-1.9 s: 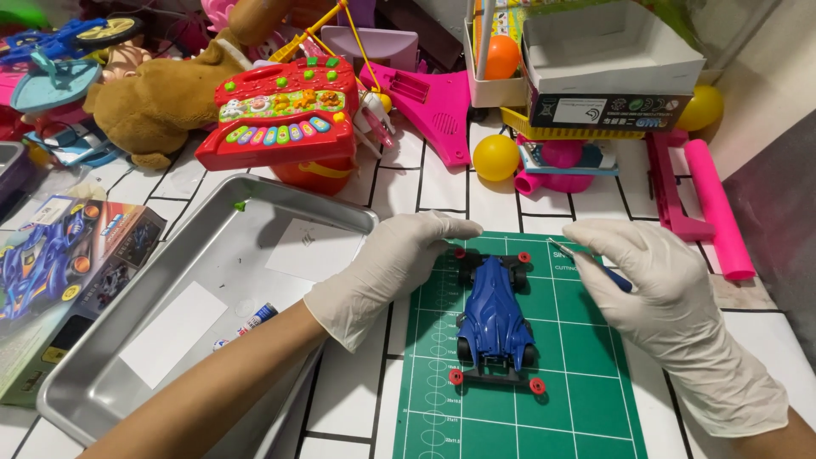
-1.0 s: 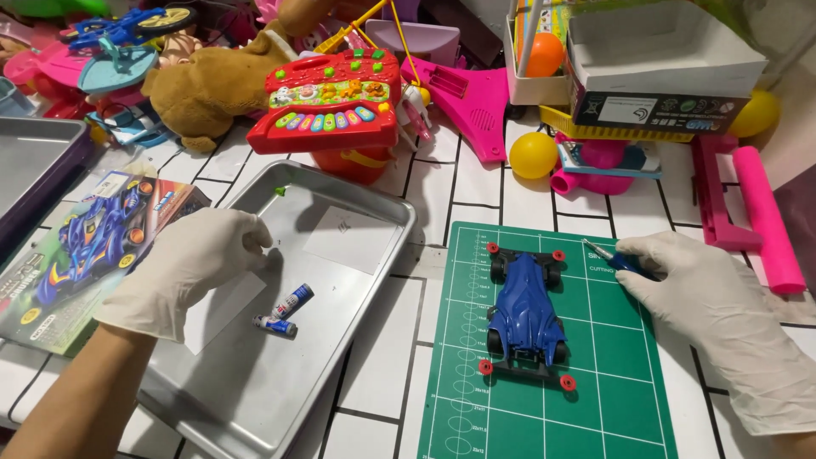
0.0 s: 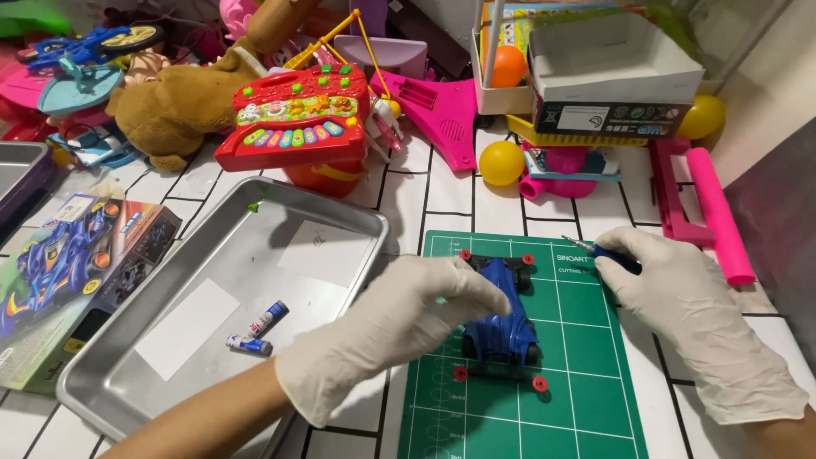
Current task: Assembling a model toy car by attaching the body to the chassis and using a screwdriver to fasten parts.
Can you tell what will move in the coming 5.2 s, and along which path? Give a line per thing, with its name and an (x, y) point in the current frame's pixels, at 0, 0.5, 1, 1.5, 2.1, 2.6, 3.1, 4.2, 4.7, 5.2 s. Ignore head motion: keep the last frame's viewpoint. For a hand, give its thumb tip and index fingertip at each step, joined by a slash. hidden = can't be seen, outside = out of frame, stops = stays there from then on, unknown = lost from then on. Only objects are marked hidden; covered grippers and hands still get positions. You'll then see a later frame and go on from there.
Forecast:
blue-handled screwdriver: (609, 256) (552, 289) (543, 300) (549, 302) (546, 301) (552, 299) (584, 322) (569, 343) (565, 348) (570, 355)
tiny metal screw: hidden (502, 288) (495, 300) (492, 301) (491, 303) (494, 303) (533, 348) (545, 378) stops
left hand: (488, 303)/(505, 300) (502, 310)/(505, 263) (501, 307)/(502, 262) (498, 304)/(502, 266) (491, 300)/(500, 270) (498, 298)/(504, 274) (513, 343)/(525, 310) (516, 356)/(523, 320) stops
right hand: (604, 264)/(600, 254) (563, 298)/(544, 270) (554, 313)/(535, 280) (551, 312)/(532, 277) (542, 321)/(566, 273) (549, 316)/(577, 261) (586, 331)/(588, 257) (570, 355)/(553, 309) (567, 361)/(545, 316) (580, 371)/(550, 317)

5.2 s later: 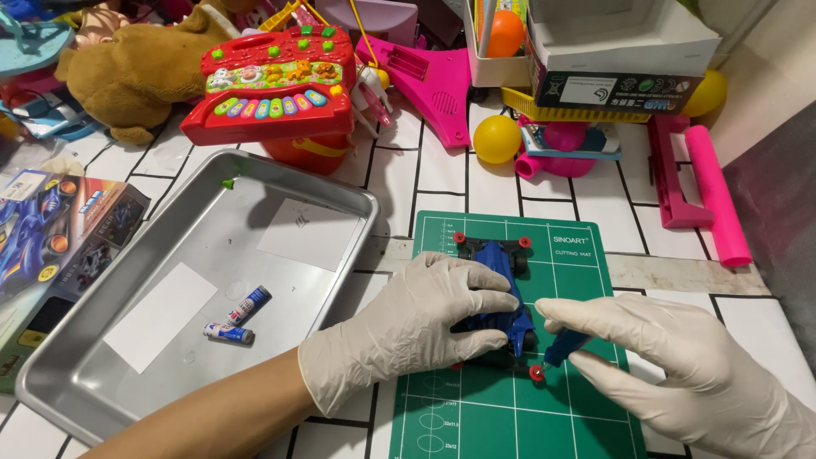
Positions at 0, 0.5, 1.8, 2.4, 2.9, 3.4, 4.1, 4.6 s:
blue-handled screwdriver: (565, 344) (574, 355) (580, 364) stops
right hand: (574, 360)/(545, 305) (570, 382)/(567, 339) (563, 396)/(564, 349) (563, 382)/(559, 354) (564, 390)/(554, 349) (562, 383)/(548, 349) (563, 395)/(558, 341) (560, 391)/(556, 350)

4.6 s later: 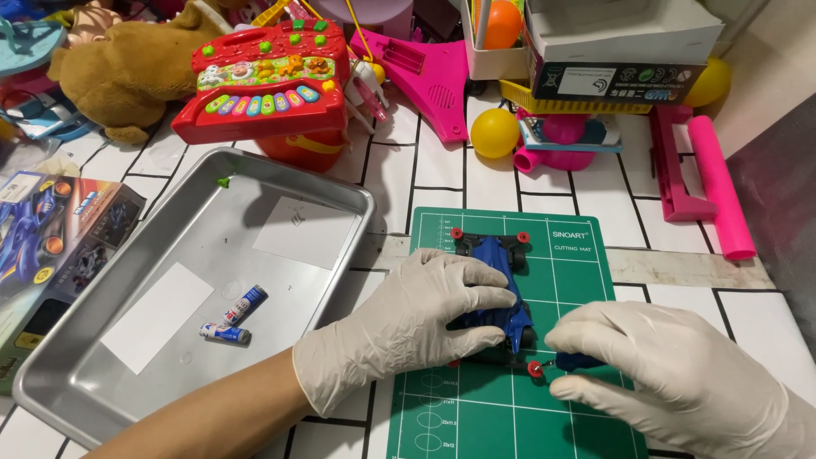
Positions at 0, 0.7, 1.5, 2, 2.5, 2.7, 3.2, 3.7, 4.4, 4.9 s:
blue-handled screwdriver: (574, 361) (579, 359) (600, 310) (565, 307) (575, 299) (579, 305) (546, 326) (524, 327) stops
left hand: (504, 340)/(512, 301) (504, 341)/(512, 302) (451, 253)/(452, 227) (234, 243)/(224, 228) (211, 229)/(231, 228) (256, 223)/(260, 209) (463, 312)/(488, 257) (467, 319)/(484, 260) (461, 318)/(487, 259) (470, 324)/(484, 260)
right hand: (559, 390)/(555, 347) (569, 379)/(560, 347) (593, 314)/(599, 308) (574, 322)/(573, 300) (583, 318)/(579, 295) (580, 323)/(577, 294) (568, 343)/(548, 331) (547, 341)/(522, 327) (536, 343)/(509, 319) (540, 340)/(518, 320)

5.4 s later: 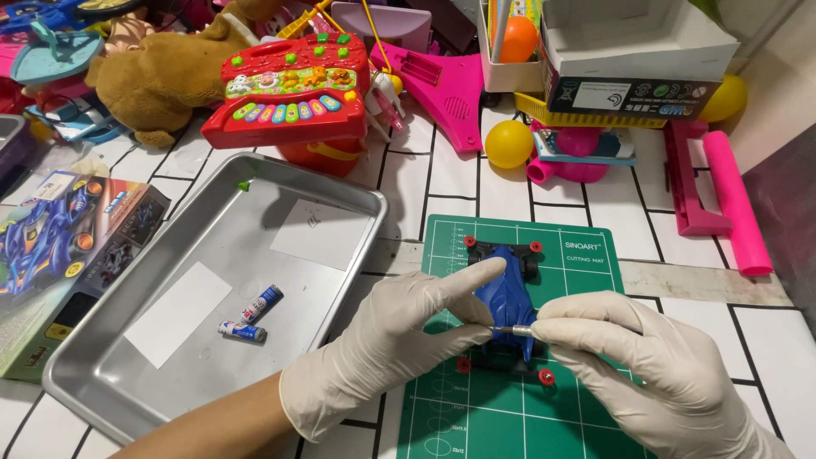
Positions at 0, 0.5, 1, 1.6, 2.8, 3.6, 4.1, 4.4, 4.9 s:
blue-handled screwdriver: (533, 331) (530, 332) (533, 327) (522, 336) (491, 353) (486, 353) (482, 352) (475, 354) (467, 357)
tiny metal screw: (493, 329) (495, 329) (490, 323) (459, 359) (457, 357) (463, 360) hidden hidden hidden
left hand: (487, 326)/(500, 264) (489, 322)/(503, 272) (462, 313)/(489, 286) (471, 310)/(457, 347) (475, 327)/(465, 344) (463, 372)/(472, 360) (462, 368)/(470, 360) stops
right hand: (555, 348)/(535, 328) (552, 351)/(528, 328) (567, 341)/(537, 321) (528, 355)/(522, 290) (510, 357)/(479, 321) (500, 360)/(476, 321) (500, 366)/(478, 319) (491, 364)/(471, 324) (488, 374)/(469, 333)

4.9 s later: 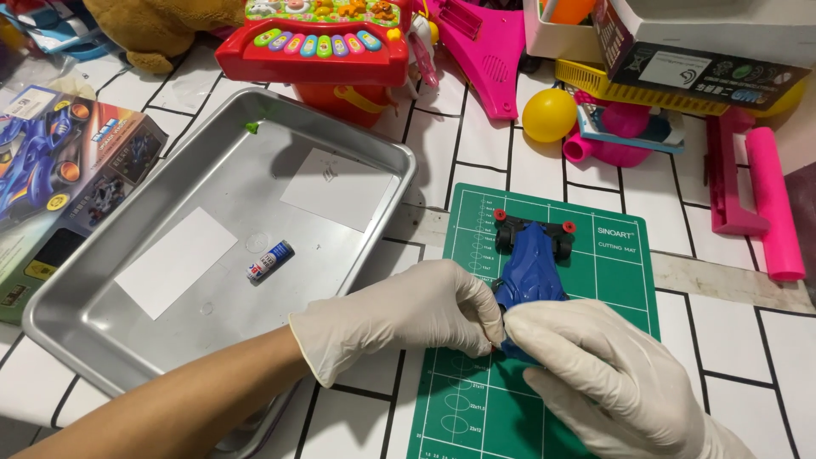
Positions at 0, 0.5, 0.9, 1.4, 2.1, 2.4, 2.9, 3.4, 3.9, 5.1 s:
blue-handled screwdriver: (514, 348) (511, 348) (519, 346) hidden hidden hidden (513, 355) (549, 348) (637, 310) (659, 304)
left hand: (489, 350)/(499, 344) (490, 351)/(500, 344) (490, 351)/(500, 344) (488, 351)/(498, 345) (484, 348)/(499, 341) (488, 348)/(498, 342) (492, 349)/(502, 340) (493, 346)/(506, 342) (509, 317)/(497, 326) (264, 182)/(280, 183)
right hand: (532, 367)/(524, 323) (526, 360)/(519, 326) (537, 363)/(525, 317) (525, 362)/(511, 332) (526, 369)/(504, 336) (532, 372)/(512, 336) (531, 364)/(519, 329) (535, 356)/(551, 310) (623, 314)/(661, 254) (648, 308)/(677, 257)

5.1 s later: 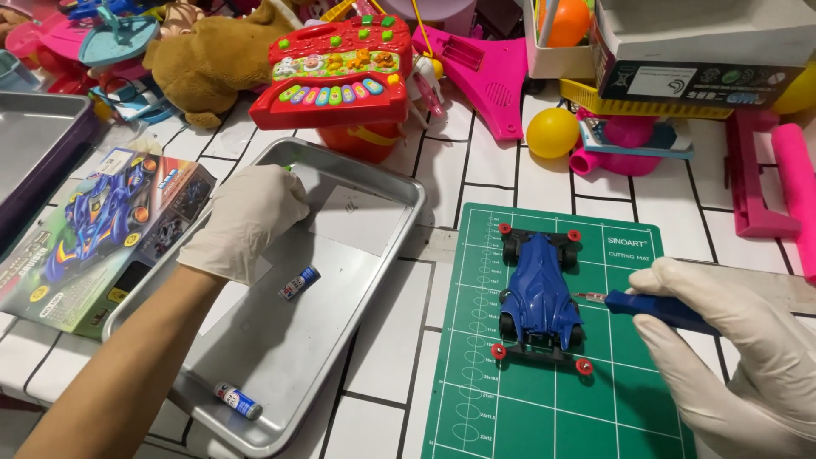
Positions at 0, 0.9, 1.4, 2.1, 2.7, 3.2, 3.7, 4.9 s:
blue-handled screwdriver: (646, 307) (655, 302) (661, 278) (618, 303) (616, 304) (613, 305) (603, 316) (661, 265)
tiny metal screw: hidden hidden hidden (537, 293) (534, 292) (534, 291) (531, 292) (572, 261)
left hand: (293, 214)/(307, 213) (321, 194)/(326, 198) (534, 307)/(536, 298) (528, 296)/(530, 284) (528, 296)/(530, 284) (529, 294)/(530, 284) (525, 295)/(525, 286) (528, 296)/(540, 267)
right hand: (638, 312)/(659, 261) (646, 307)/(673, 262) (657, 296)/(689, 234) (616, 322)/(630, 274) (612, 322)/(626, 276) (610, 321)/(627, 279) (600, 327)/(611, 287) (663, 275)/(688, 234)

